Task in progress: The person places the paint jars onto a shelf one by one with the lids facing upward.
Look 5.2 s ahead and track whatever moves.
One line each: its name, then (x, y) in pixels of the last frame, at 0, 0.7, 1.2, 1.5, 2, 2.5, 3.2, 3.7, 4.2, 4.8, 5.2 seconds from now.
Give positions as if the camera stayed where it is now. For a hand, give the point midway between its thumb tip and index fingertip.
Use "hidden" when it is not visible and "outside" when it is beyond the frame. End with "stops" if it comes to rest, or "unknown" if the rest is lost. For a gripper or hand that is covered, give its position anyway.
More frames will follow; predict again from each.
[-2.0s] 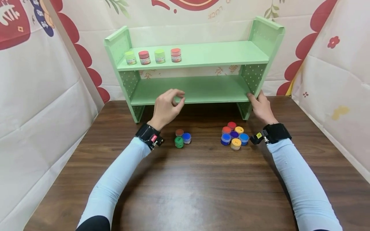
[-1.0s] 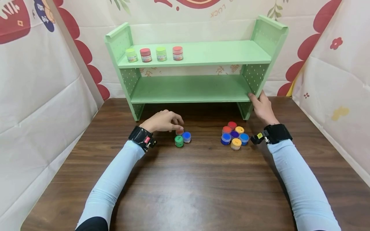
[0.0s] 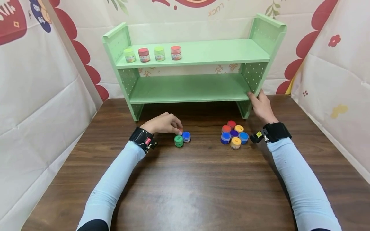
brown-lidded paint jar: (179, 131) (180, 129) (179, 127) (179, 126) (179, 126) (179, 125) (179, 124) (178, 124) (180, 121) (180, 113) (179, 107)
left hand: (188, 132) (188, 130) (186, 128) (186, 126) (188, 126) (187, 125) (186, 124) (187, 123) (188, 120) (187, 112) (187, 106)

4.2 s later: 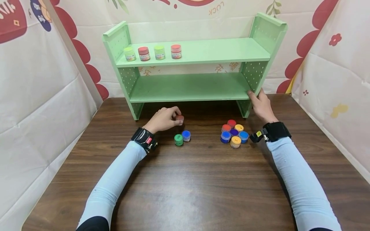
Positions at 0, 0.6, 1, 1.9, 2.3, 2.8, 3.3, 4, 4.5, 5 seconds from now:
brown-lidded paint jar: (180, 120) (180, 112) (179, 106) (185, 90) (187, 76) (192, 56) (194, 52) stops
left hand: (188, 119) (187, 111) (188, 105) (193, 88) (195, 74) (200, 57) (202, 53) (203, 49) (201, 53) (203, 87)

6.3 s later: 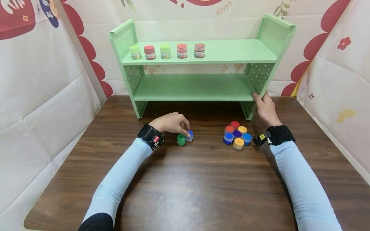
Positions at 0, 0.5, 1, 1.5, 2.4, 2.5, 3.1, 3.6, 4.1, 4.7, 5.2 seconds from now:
blue-lidded paint jar: (190, 136) (190, 135) (189, 131) (190, 131) (190, 130) (190, 130) (191, 129) (191, 129) (194, 123) (198, 115) (205, 102)
left hand: (196, 135) (196, 134) (197, 131) (198, 130) (197, 131) (198, 131) (199, 128) (199, 127) (201, 122) (206, 114) (213, 100)

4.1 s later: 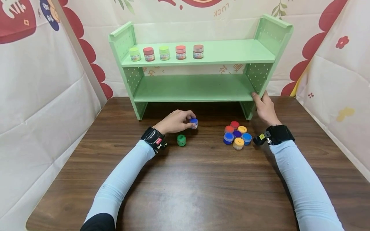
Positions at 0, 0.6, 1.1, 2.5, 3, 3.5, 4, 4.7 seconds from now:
blue-lidded paint jar: (194, 123) (197, 115) (204, 102) (215, 55) (215, 53) stops
left hand: (201, 122) (205, 114) (212, 101) (224, 53) (224, 52) (225, 52) (225, 50) (203, 86)

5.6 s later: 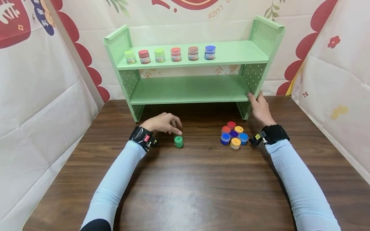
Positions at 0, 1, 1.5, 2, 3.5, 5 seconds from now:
dark green paint jar: (179, 142) (179, 141) (181, 138) (181, 132) (180, 132) (183, 130)
left hand: (187, 130) (185, 140) (188, 136) (188, 131) (188, 131) (191, 127)

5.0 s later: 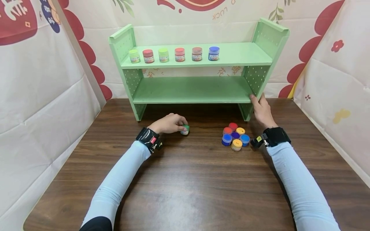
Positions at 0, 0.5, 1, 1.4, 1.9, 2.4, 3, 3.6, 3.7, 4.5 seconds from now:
dark green paint jar: (185, 130) (192, 124) (210, 110) (223, 88) (235, 60) (233, 57) (235, 55) stops
left hand: (193, 128) (200, 123) (218, 108) (232, 88) (244, 57) (242, 54) (242, 57) (242, 52) (242, 52) (226, 88)

